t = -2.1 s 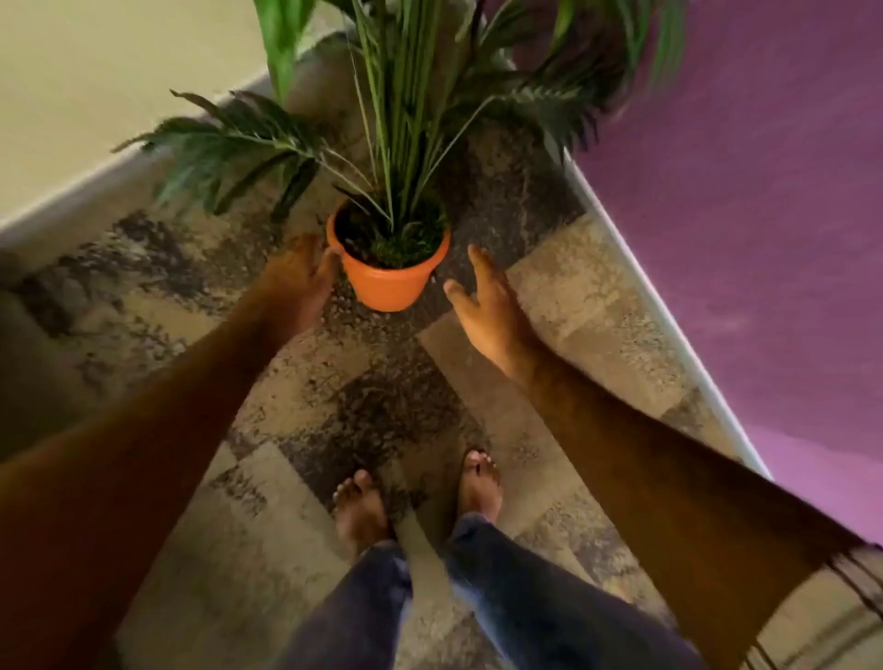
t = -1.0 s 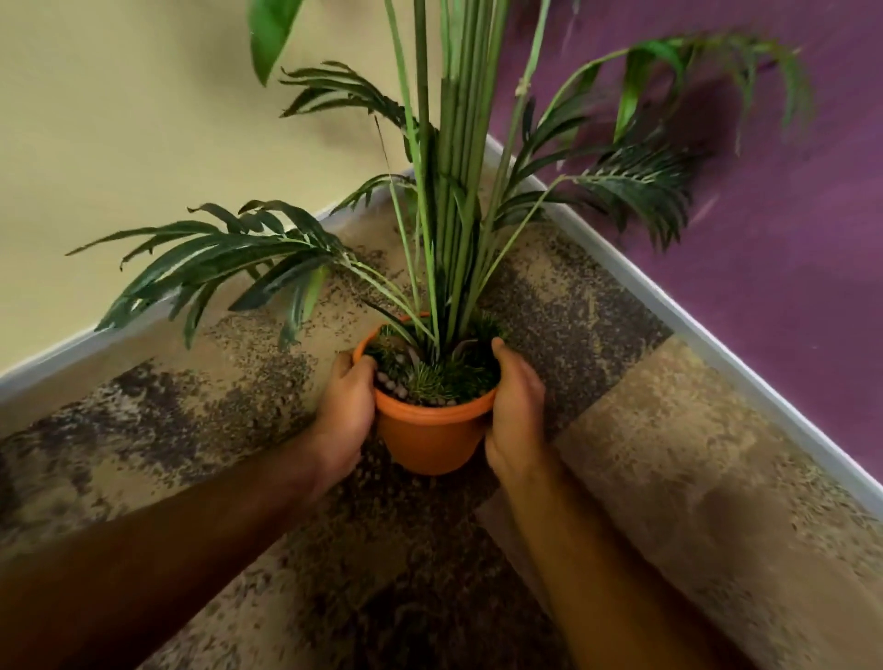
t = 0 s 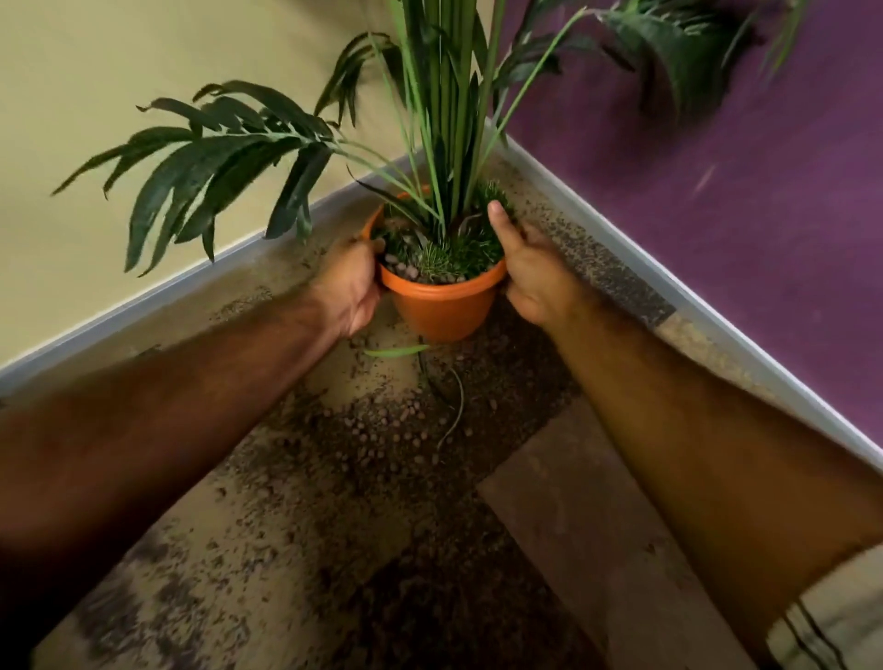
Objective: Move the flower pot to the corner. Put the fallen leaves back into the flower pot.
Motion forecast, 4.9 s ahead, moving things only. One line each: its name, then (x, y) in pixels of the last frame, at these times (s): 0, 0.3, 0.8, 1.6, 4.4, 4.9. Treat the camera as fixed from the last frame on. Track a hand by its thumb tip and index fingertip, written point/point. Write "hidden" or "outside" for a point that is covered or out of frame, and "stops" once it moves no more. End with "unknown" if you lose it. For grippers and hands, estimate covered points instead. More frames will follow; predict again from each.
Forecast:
orange flower pot with plant: (439, 268) (449, 256) (456, 256) stops
thin curved green leaf: (459, 403) (459, 403) (459, 403) (459, 403) hidden (513, 237)
left hand: (381, 252)/(401, 248) (388, 242)/(409, 236) (405, 239)/(417, 238) (391, 248)/(402, 245) unknown
right hand: (484, 208)/(477, 216) (483, 207)/(490, 215) (500, 232)/(503, 220) (508, 242)/(507, 232) (513, 250)/(496, 216) (514, 250)/(513, 192)

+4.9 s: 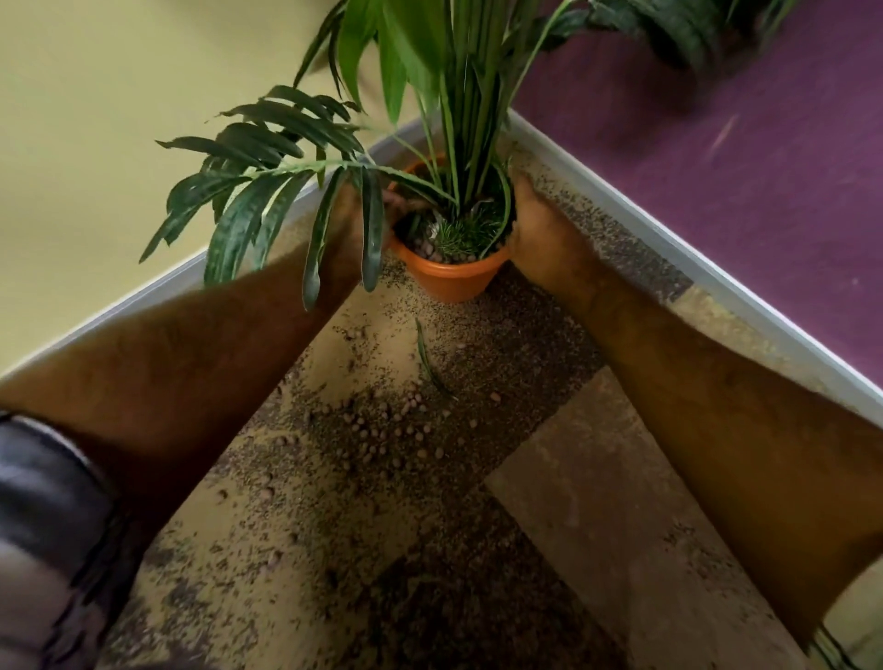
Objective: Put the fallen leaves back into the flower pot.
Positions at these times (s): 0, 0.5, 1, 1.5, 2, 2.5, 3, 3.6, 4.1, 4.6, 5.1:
dark green leaf: (428, 362) (428, 362) (430, 373) (456, 334) (568, 194) (509, 191) (509, 197) (509, 197) (507, 195) (502, 187) (502, 196)
right hand: (511, 226)/(508, 161) (510, 234)/(522, 190) (493, 340)/(485, 341) (471, 341)/(467, 333) (582, 224)/(581, 224) (514, 203)/(513, 200) (540, 200)/(531, 187) (513, 314)/(509, 313) (511, 209)/(512, 218) (511, 202)/(508, 198) (544, 205)/(539, 192)

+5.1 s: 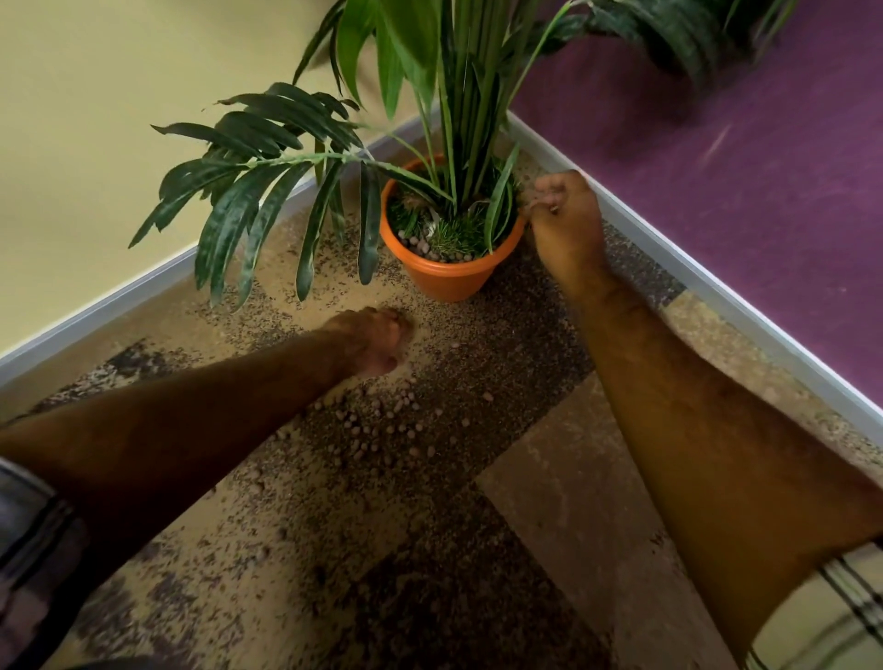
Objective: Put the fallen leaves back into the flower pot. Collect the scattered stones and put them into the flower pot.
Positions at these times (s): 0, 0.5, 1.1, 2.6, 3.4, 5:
left hand: (395, 358)/(398, 331) (413, 405)/(428, 348) (385, 425)/(410, 402) (422, 233)/(422, 217) (396, 296)/(402, 296) unknown
right hand: (541, 206)/(536, 194) (471, 405)/(475, 376) (445, 439)/(427, 400) (436, 257)/(442, 242) (416, 343)/(413, 344) (428, 403)/(425, 394)

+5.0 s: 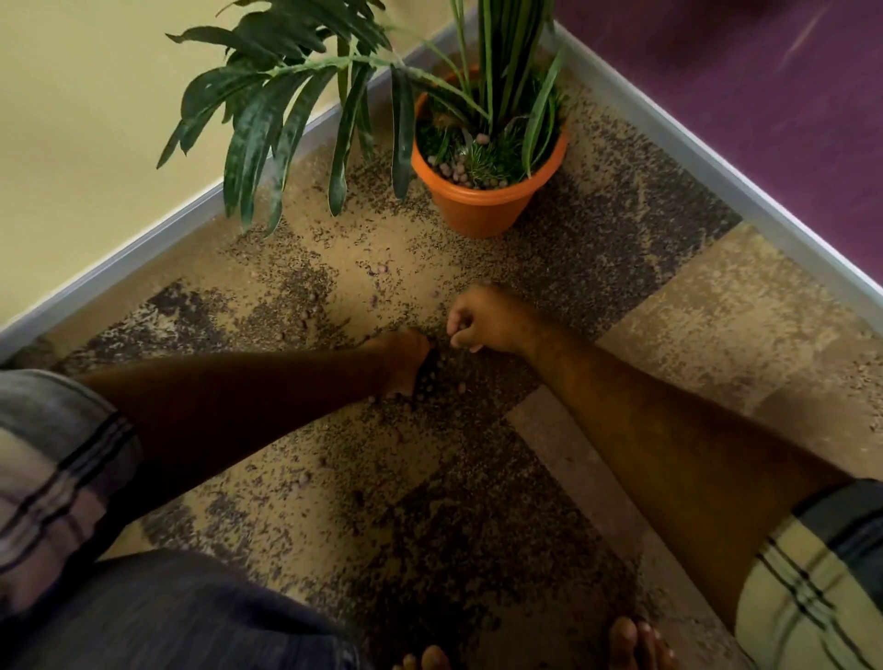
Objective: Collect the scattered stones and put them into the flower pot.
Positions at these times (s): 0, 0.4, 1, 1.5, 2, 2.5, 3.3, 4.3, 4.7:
handful of small brown stones: (464, 325) (462, 287) (470, 165) (498, 147) (498, 148) hidden hidden hidden hidden
right hand: (460, 339)/(456, 331) (457, 311)/(452, 301) (453, 191)/(453, 174) (479, 163)/(482, 142) (498, 173)/(490, 145) (455, 298)/(465, 303) (442, 390)/(430, 371) (469, 354)/(467, 346) (456, 280)/(457, 271)

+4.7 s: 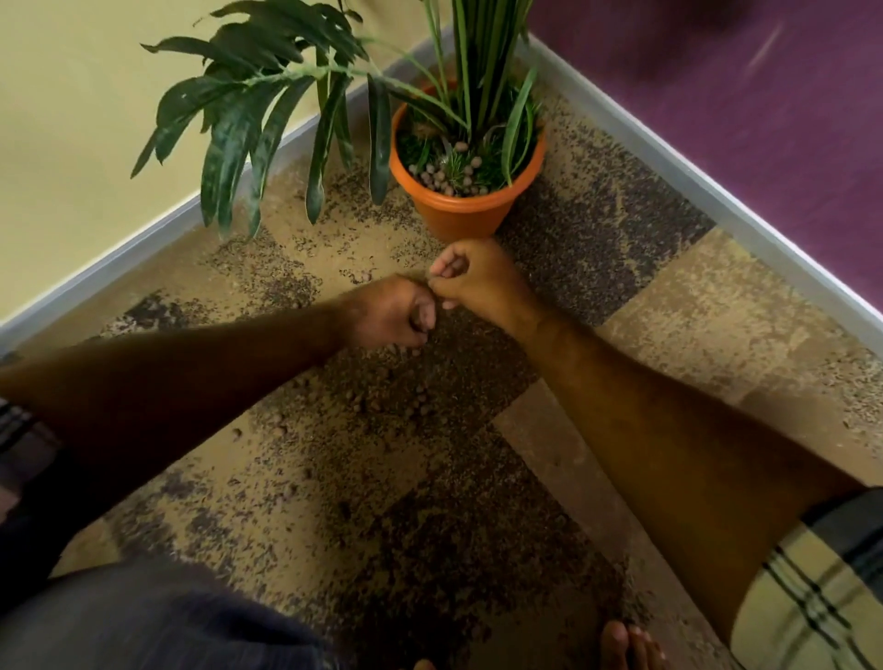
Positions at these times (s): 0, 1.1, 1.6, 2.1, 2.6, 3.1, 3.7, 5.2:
left hand: (420, 344)/(427, 334) (392, 178)/(396, 174) (393, 326)/(393, 300) (376, 380)/(390, 357) (360, 405)/(387, 373) (374, 434)/(382, 385) (371, 429)/(378, 424) (427, 167)/(425, 154)
right hand: (438, 286)/(440, 278) (446, 194)/(441, 197) (498, 295)/(477, 270) (490, 311)/(460, 283) (456, 339)/(422, 316) (413, 411)/(395, 380) (417, 407)/(405, 407) (464, 158)/(459, 124)

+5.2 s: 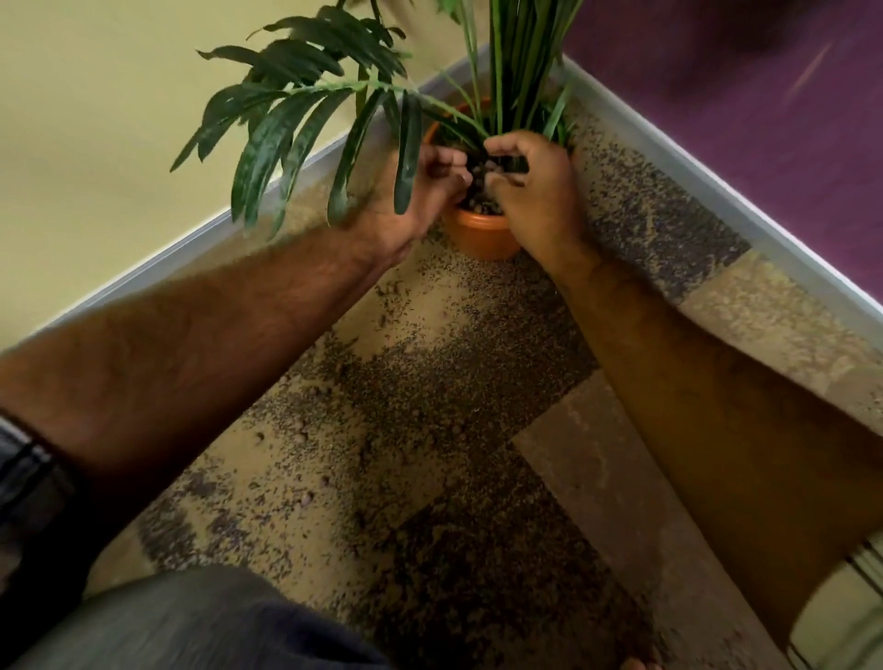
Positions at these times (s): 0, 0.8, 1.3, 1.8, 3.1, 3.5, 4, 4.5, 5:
handful of small brown stones: hidden hidden (301, 414) (306, 443) (318, 467) (331, 406) (430, 366) (464, 373) (453, 381)
left hand: (458, 186)/(456, 173) (332, 348)/(336, 333) (319, 419)/(310, 418) (319, 487)/(324, 441) (324, 485)/(331, 478) (358, 426)/(354, 415) (429, 377)/(436, 360) (377, 454)/(360, 428) (371, 445)/(371, 425)
right hand: (495, 177)/(491, 144) (439, 372)/(432, 353) (404, 443)/(397, 413) (405, 446)/(386, 448) (421, 395)/(403, 386) (439, 359)/(427, 358) (441, 350)/(411, 349) (465, 348)/(433, 354) (456, 353)/(422, 368)

